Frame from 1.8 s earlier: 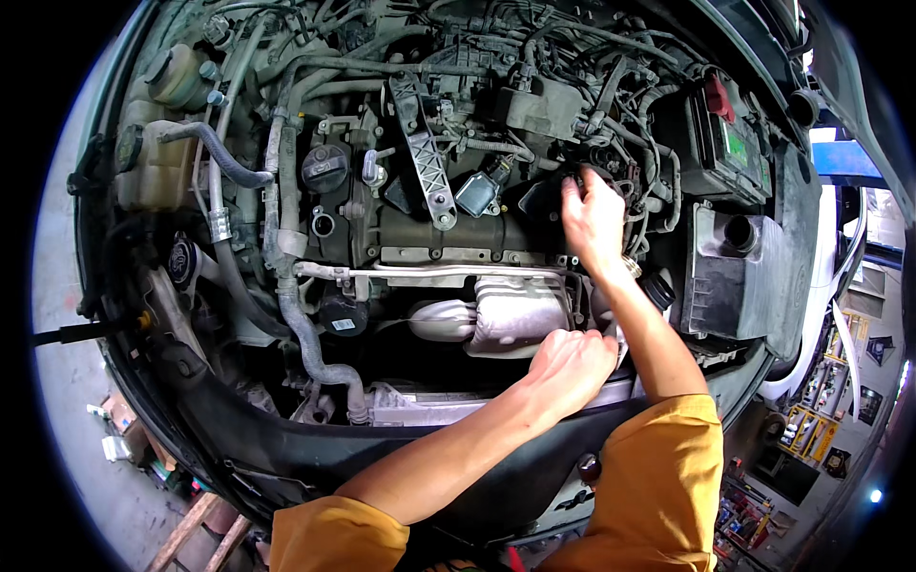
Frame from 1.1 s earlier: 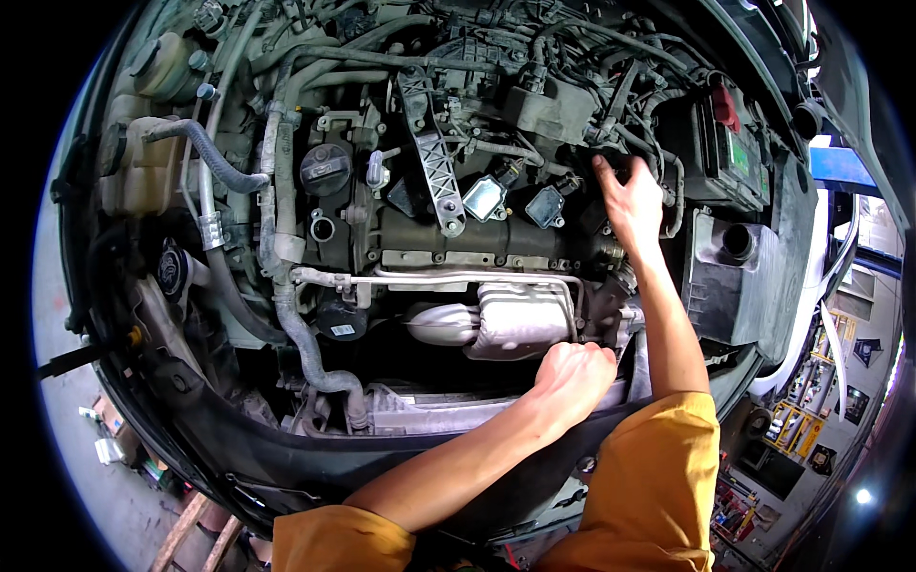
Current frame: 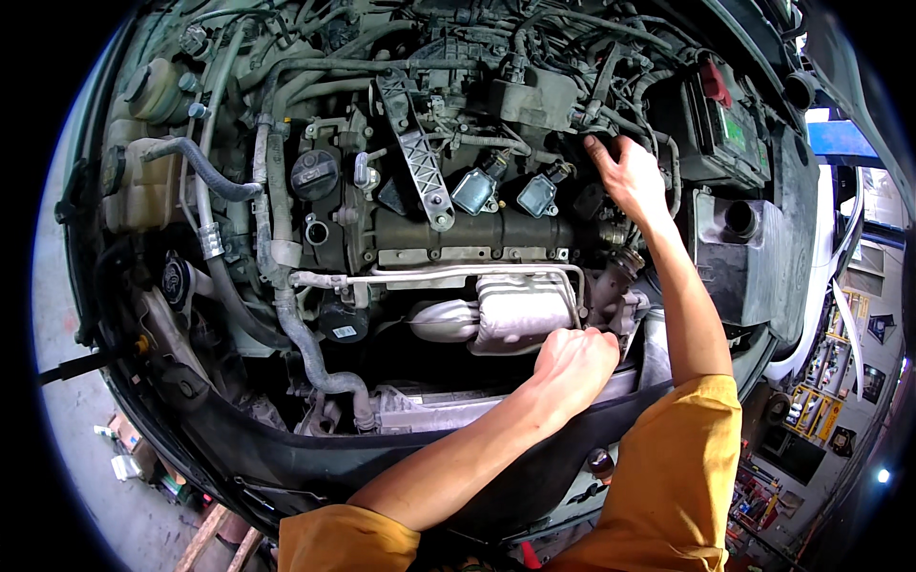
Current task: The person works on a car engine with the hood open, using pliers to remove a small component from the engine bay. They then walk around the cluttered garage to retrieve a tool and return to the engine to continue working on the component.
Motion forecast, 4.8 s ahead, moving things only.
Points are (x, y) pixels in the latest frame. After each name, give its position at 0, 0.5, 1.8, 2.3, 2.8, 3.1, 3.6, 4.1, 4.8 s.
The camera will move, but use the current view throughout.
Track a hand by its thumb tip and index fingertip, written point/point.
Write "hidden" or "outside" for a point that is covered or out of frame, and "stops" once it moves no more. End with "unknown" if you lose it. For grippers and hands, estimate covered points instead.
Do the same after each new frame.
left hand: (588, 362)/(594, 353) (588, 362)/(593, 352) (589, 362)/(596, 351) (602, 354)/(589, 353) (605, 353)/(589, 352) (599, 352)/(587, 351) (591, 348)/(582, 342) (592, 345)/(586, 341) (602, 346)/(587, 344)
right hand: (589, 142)/(613, 158) (584, 141)/(606, 154) (614, 128)/(624, 143) (607, 141)/(621, 152) (582, 148)/(607, 157) (569, 143)/(594, 153) (563, 153)/(582, 168) (581, 148)/(590, 160) (628, 134)/(633, 141)

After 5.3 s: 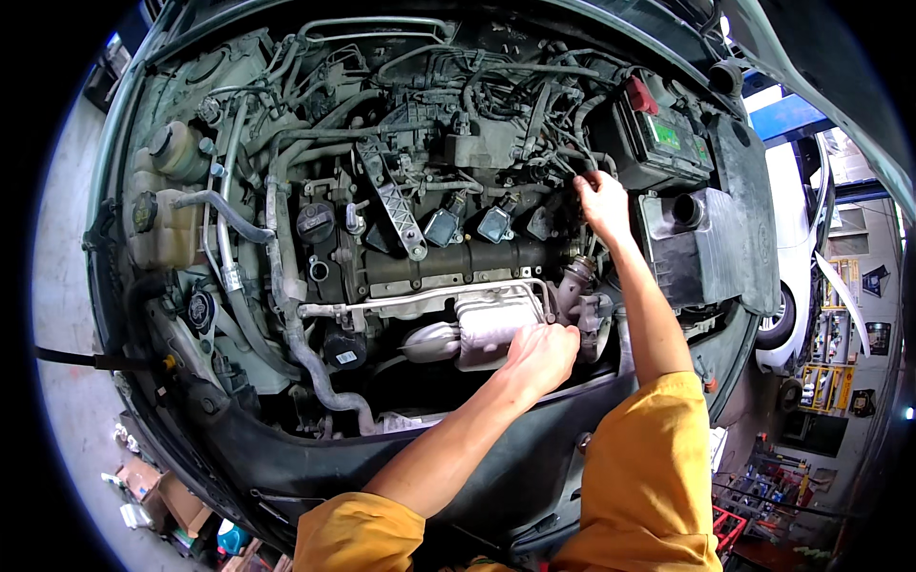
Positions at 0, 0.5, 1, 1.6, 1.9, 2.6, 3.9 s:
left hand: (571, 344)/(558, 346) (560, 354)/(563, 353) (560, 358)/(564, 355) (566, 353)/(555, 353) (549, 331)/(555, 314) outside outside
right hand: (574, 176)/(581, 175) (550, 186)/(558, 164) (543, 180)/(544, 170) (539, 183)/(539, 173) (527, 270)/(543, 245) (469, 551)/(456, 546) (509, 571)/(508, 567)

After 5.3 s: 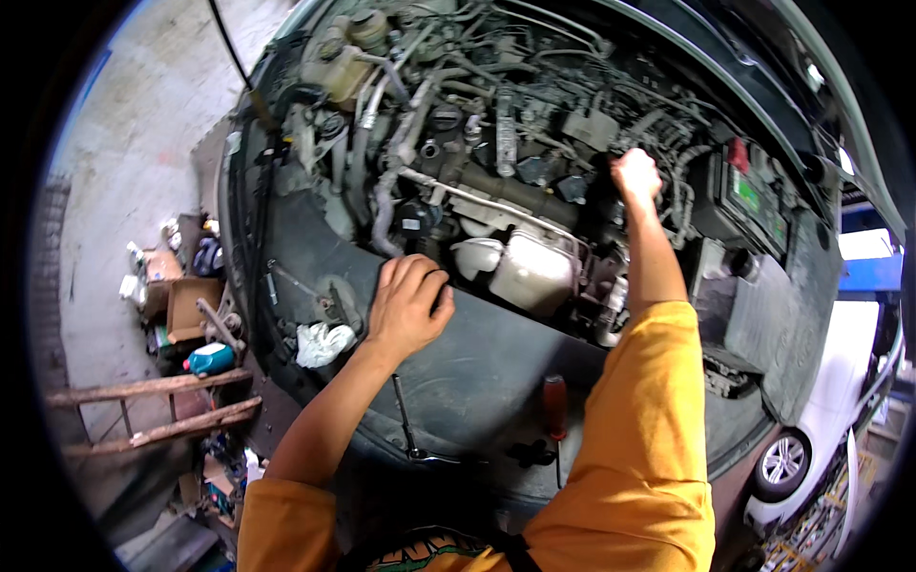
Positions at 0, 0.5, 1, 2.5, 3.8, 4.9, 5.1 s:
short black rubber hose piece: (617, 160) (621, 151) (545, 314) (330, 538) (255, 543) (192, 514) (199, 518)
silver metal pliers: hidden hidden hidden (626, 437) (255, 505) (190, 499) (193, 507)
left hand: (445, 291)/(442, 279) (452, 290)/(439, 289) (454, 282)/(445, 272) (350, 543)/(341, 536) (246, 539)/(247, 535) (189, 515)/(190, 507) (197, 520)/(196, 513)
right hand: (608, 157)/(625, 165) (627, 138)/(646, 143) (563, 291)/(555, 264) (608, 432)/(644, 431) (279, 508)/(279, 499) (206, 487)/(201, 485) (210, 492)/(203, 493)

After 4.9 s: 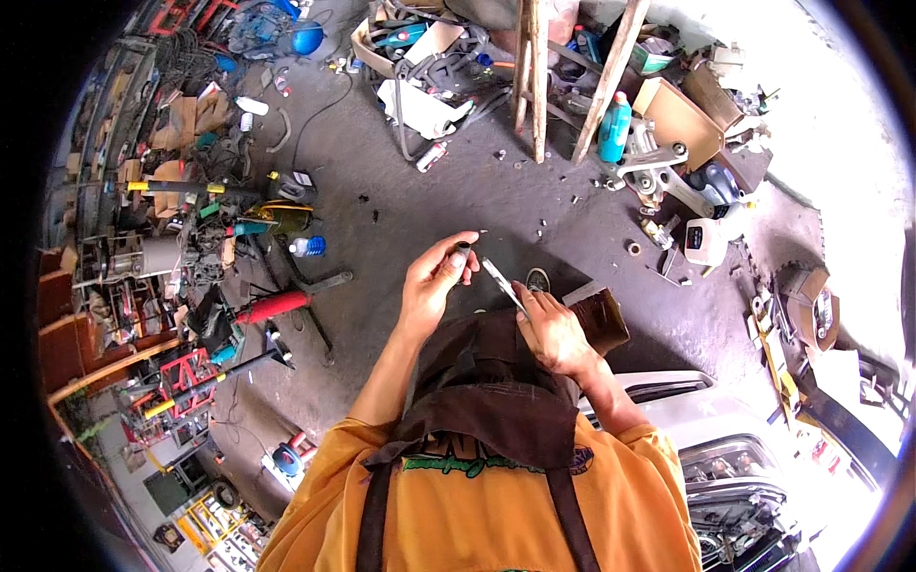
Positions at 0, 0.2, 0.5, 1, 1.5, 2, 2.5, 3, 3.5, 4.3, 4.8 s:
short black rubber hose piece: (462, 253) (455, 274) (440, 309) (421, 341) (415, 343) (425, 342) (457, 316) (560, 294) (648, 260) (702, 209) (782, 309)
silver metal pliers: (505, 286) (489, 296) (476, 322) (458, 345) (453, 346) (463, 339) (500, 322) (693, 355) (659, 553) (716, 527) hidden
left hand: (462, 255)/(475, 239) (451, 273)/(462, 257) (446, 309)/(457, 296) (423, 333)/(435, 322) (418, 331)/(428, 321) (427, 322)/(439, 313) (462, 293)/(475, 286) (585, 273)/(591, 274) (672, 255)/(671, 258) (714, 212)/(709, 216) (789, 314)/(783, 315)
right hand: (523, 318)/(520, 282) (515, 328)/(508, 292) (507, 353)/(497, 316) (489, 370)/(479, 337) (486, 370)/(476, 339) (491, 365)/(484, 335) (517, 352)/(515, 320) (657, 368)/(674, 363) (655, 544)/(652, 555) (710, 512)/(717, 514) (832, 432)/(835, 428)

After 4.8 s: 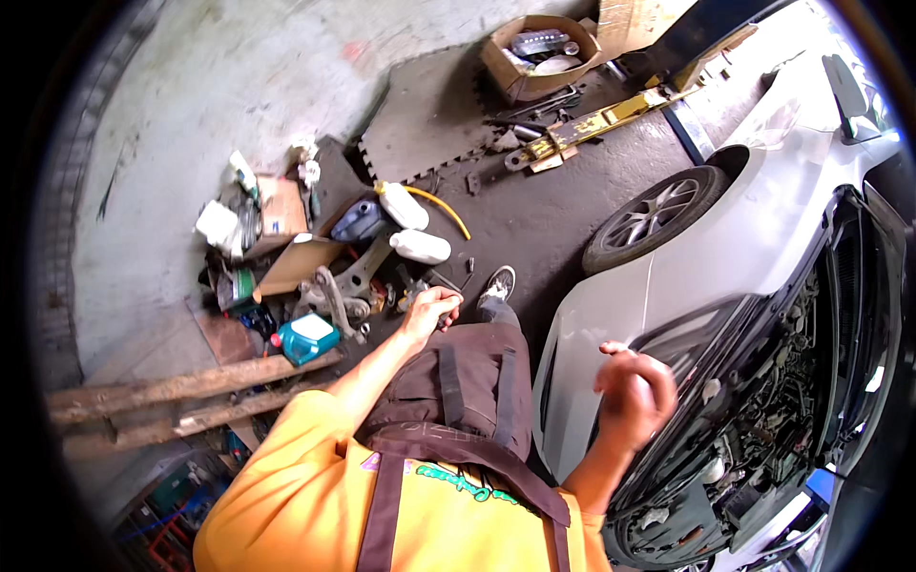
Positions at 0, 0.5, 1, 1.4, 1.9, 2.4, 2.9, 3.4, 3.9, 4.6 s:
short black rubber hose piece: (445, 315) (505, 177) (518, 131) (547, 155) (551, 158) (536, 133) (537, 128) (542, 169) (528, 182) (536, 174)
scissors with green and black handles: hidden hidden hidden hidden hidden hidden hidden (558, 138) (539, 152) (545, 169)
left hand: (456, 298)/(459, 301) (513, 162)/(515, 170) (522, 123)/(524, 130) (549, 150)/(553, 155) (551, 152)/(555, 155) (539, 131)/(538, 134) (539, 125)/(539, 130) (541, 164)/(541, 168) (524, 174)/(528, 179) (533, 166)/(535, 171)
right hand: (637, 388)/(636, 374) (809, 31)/(824, 52) outside (629, 26)/(632, 26) (567, 130)/(567, 130) (554, 115)/(554, 110) (562, 114)/(560, 111) (549, 123)/(551, 130) (539, 142)/(527, 149) (550, 176)/(549, 170)

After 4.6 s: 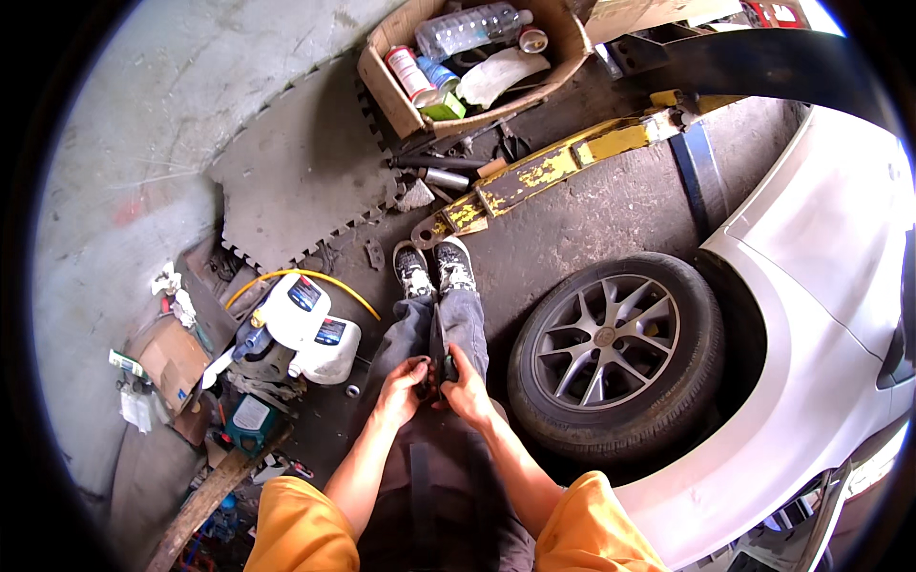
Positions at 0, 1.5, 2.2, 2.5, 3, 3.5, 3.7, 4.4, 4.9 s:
short black rubber hose piece: (425, 378) (410, 528) (428, 553) (413, 548) outside outside outside outside outside
scissors with green and black handles: (441, 355) (435, 281) (323, 449) (305, 479) (288, 508) (335, 512) (352, 535) (385, 554) hidden
left hand: (420, 364)/(426, 359) (405, 526)/(404, 523) (418, 555)/(419, 550) (404, 549)/(406, 546) outside/(393, 571) outside outside outside outside
right hand: (443, 385)/(450, 344) (494, 304)/(499, 302) (335, 419)/(332, 408) (301, 428)/(307, 426) (289, 507)/(291, 506) (338, 513)/(336, 509) (354, 537)/(353, 532) (381, 556)/(381, 552) (396, 548)/(394, 544)

